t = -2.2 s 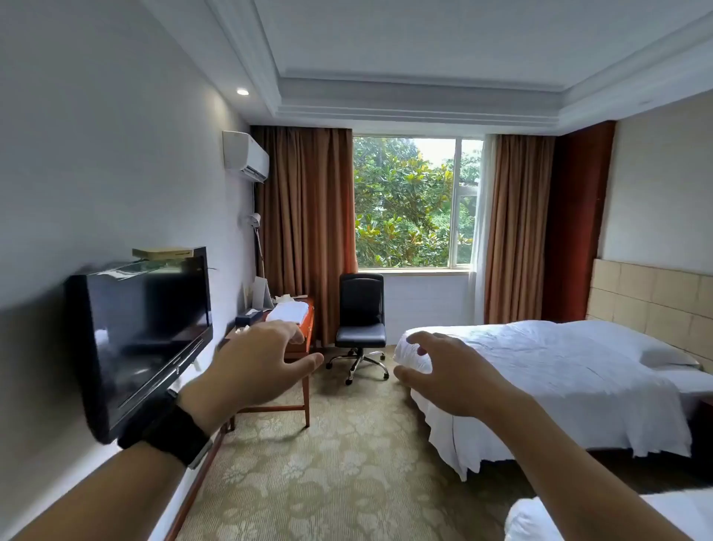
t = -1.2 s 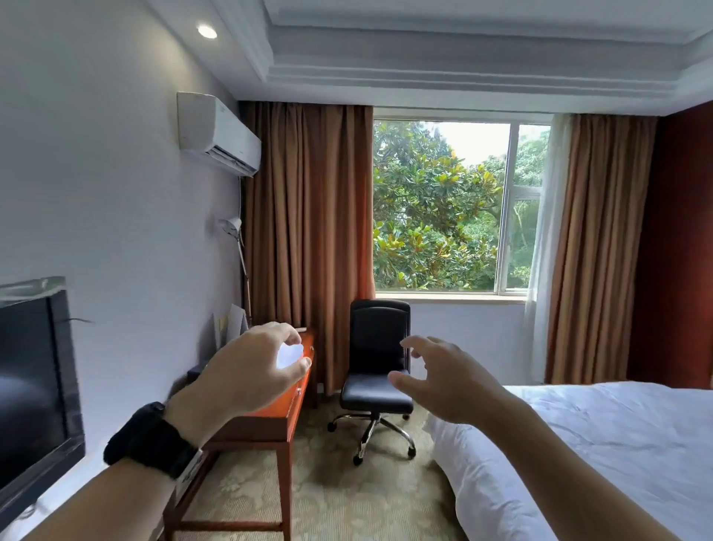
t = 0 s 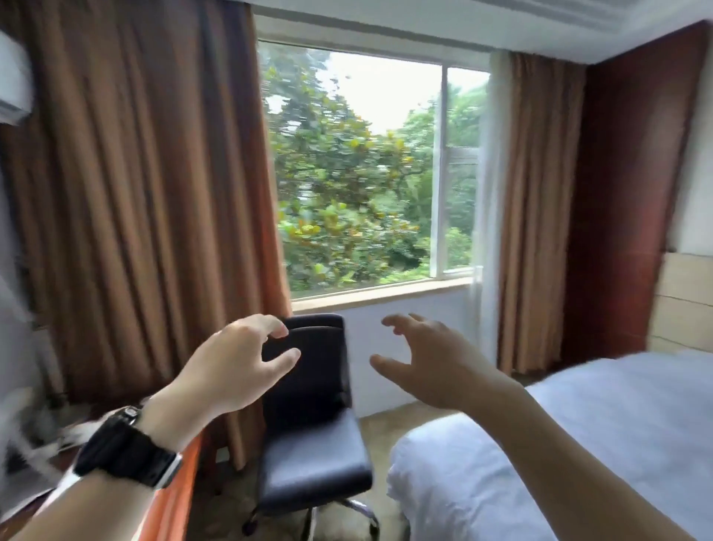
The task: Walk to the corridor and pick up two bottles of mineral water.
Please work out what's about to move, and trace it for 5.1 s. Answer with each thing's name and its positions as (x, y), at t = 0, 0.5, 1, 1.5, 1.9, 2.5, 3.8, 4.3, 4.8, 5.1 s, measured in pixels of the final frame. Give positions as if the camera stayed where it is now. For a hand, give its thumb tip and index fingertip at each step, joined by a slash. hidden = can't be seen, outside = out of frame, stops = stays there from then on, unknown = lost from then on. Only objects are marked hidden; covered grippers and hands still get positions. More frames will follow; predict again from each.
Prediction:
left hand: (300, 348)/(291, 331) (671, 376)/(655, 356) unknown
right hand: (370, 352)/(380, 311) outside unknown

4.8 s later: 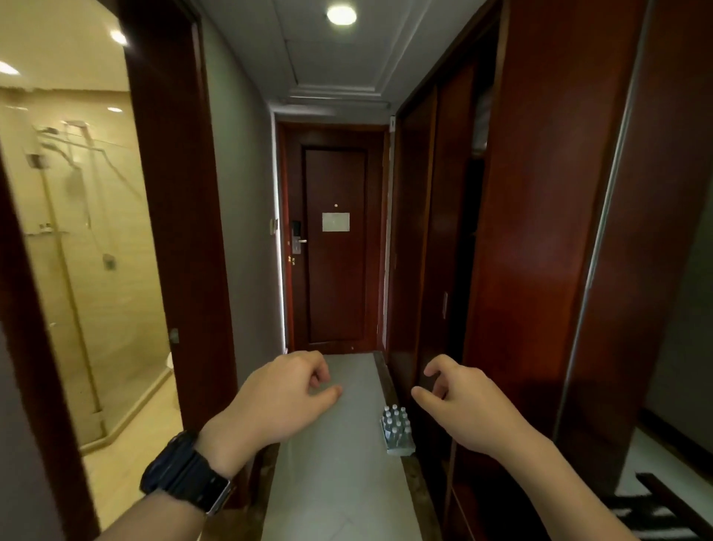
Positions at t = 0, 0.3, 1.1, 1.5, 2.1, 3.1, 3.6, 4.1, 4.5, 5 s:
clear water bottle with 美好 label: hidden hidden hidden hidden (362, 337) (389, 428) (387, 404) (388, 307) (390, 271) (411, 257)
clear water bottle with 无界 label: hidden hidden hidden hidden (363, 339) (392, 436) (398, 410) (398, 301) (398, 263) (412, 250)
left hand: (344, 385)/(331, 382) (346, 314)/(338, 316) (326, 255)/(322, 257) (333, 256)/(329, 257) (355, 323)/(352, 326) (393, 428)/(391, 421) (391, 399)/(388, 398) (395, 294)/(394, 299) (396, 259)/(399, 265) (415, 237)/(418, 248)
right hand: (410, 385)/(420, 369) (386, 317)/(394, 312) (346, 255)/(353, 251) (349, 254)/(354, 254) (369, 327)/(370, 327) (386, 438)/(392, 434) (395, 404)/(398, 407) (407, 296)/(399, 299) (405, 260)/(400, 264) (423, 239)/(417, 248)

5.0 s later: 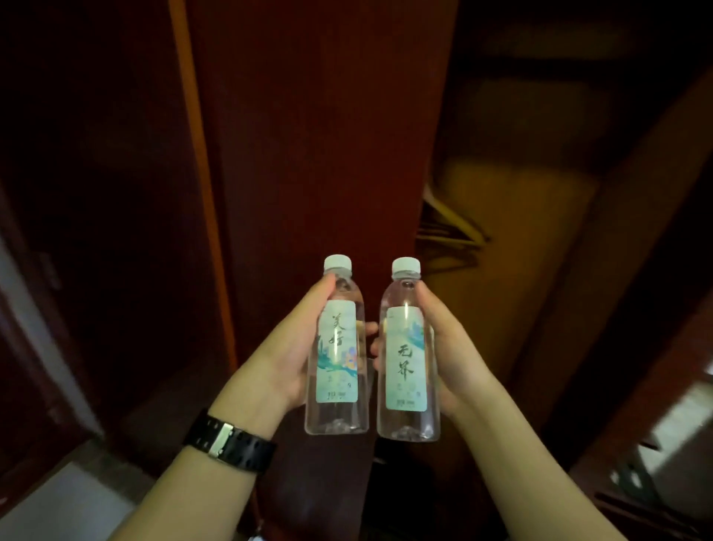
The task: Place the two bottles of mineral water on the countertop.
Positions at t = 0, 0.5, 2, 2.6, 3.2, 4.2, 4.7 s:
clear water bottle with 美好 label: (338, 351) outside hidden hidden outside outside outside
clear water bottle with 无界 label: (408, 355) outside hidden hidden outside outside outside
left hand: (338, 273)/(364, 313) outside unknown
right hand: (407, 285)/(378, 321) outside unknown

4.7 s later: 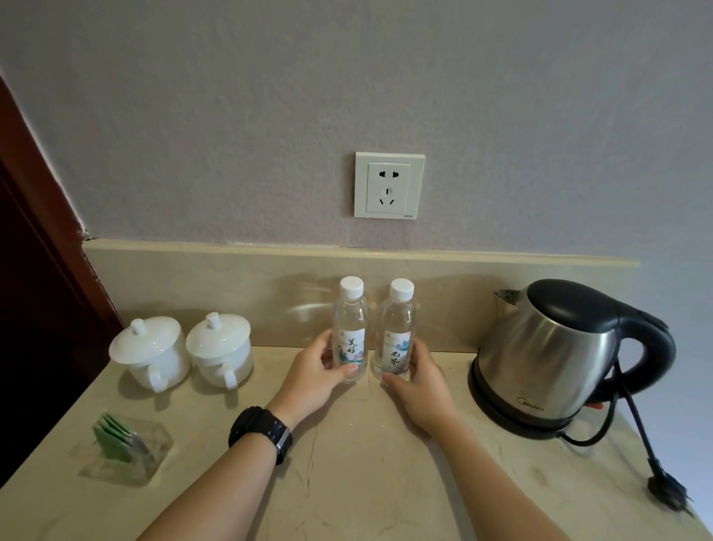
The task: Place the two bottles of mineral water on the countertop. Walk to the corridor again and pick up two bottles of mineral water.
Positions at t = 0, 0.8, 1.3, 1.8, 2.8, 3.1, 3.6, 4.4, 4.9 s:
left hand: (354, 371)/(348, 335) (5, 518)/outside unknown
right hand: (387, 381)/(395, 345) (59, 482)/(58, 474) unknown

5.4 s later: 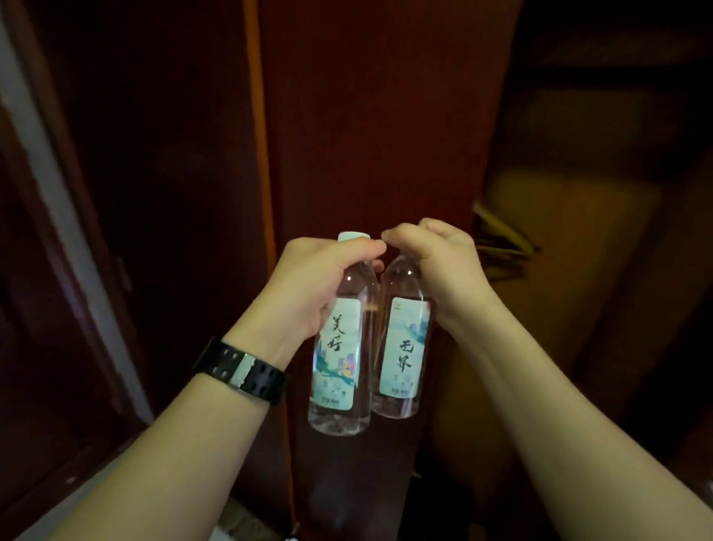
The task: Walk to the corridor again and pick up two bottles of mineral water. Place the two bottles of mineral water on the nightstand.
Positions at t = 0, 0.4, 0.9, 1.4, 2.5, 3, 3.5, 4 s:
clear water bottle with 美好 label: (344, 340) outside hidden hidden hidden hidden hidden hidden
clear water bottle with 无界 label: (403, 332) outside hidden hidden hidden hidden hidden hidden
left hand: (395, 252)/(390, 260) outside unknown
right hand: (391, 240)/(433, 249) outside unknown

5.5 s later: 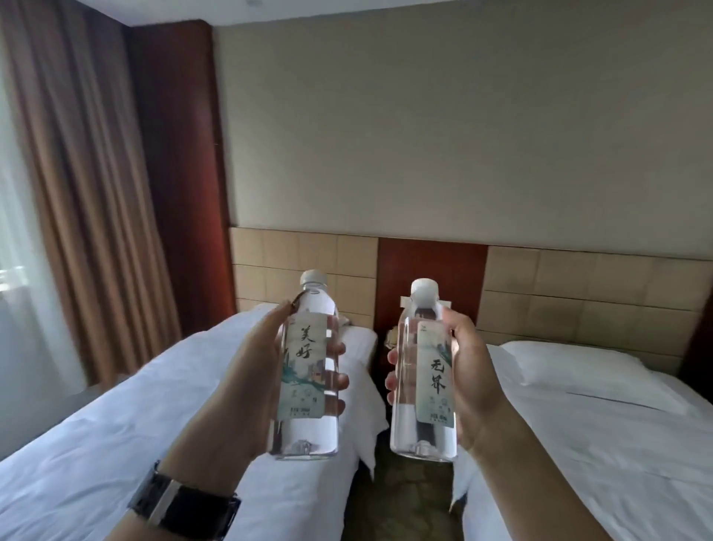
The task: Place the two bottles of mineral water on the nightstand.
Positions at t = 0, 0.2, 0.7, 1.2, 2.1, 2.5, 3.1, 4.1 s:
clear water bottle with 美好 label: (306, 370) (340, 309) (406, 272) (410, 245) (430, 254) (424, 304) (421, 335) (424, 332)
clear water bottle with 无界 label: (423, 375) (422, 323) (450, 278) (443, 253) (448, 259) (438, 306) (432, 337) (436, 333)
left hand: (300, 304)/(333, 329) (346, 266)/(373, 292) (411, 248)/(424, 259) (417, 233)/(422, 239) (435, 250)/(436, 251) (428, 305)/(428, 302) (425, 336)/(424, 330) (425, 342)/(425, 334)
right hand: (431, 312)/(393, 338) (428, 276)/(401, 298) (453, 248)/(437, 260) (440, 236)/(434, 244) (444, 252)/(444, 253) (435, 304)/(435, 301) (429, 335)/(430, 329) (432, 344)/(435, 334)

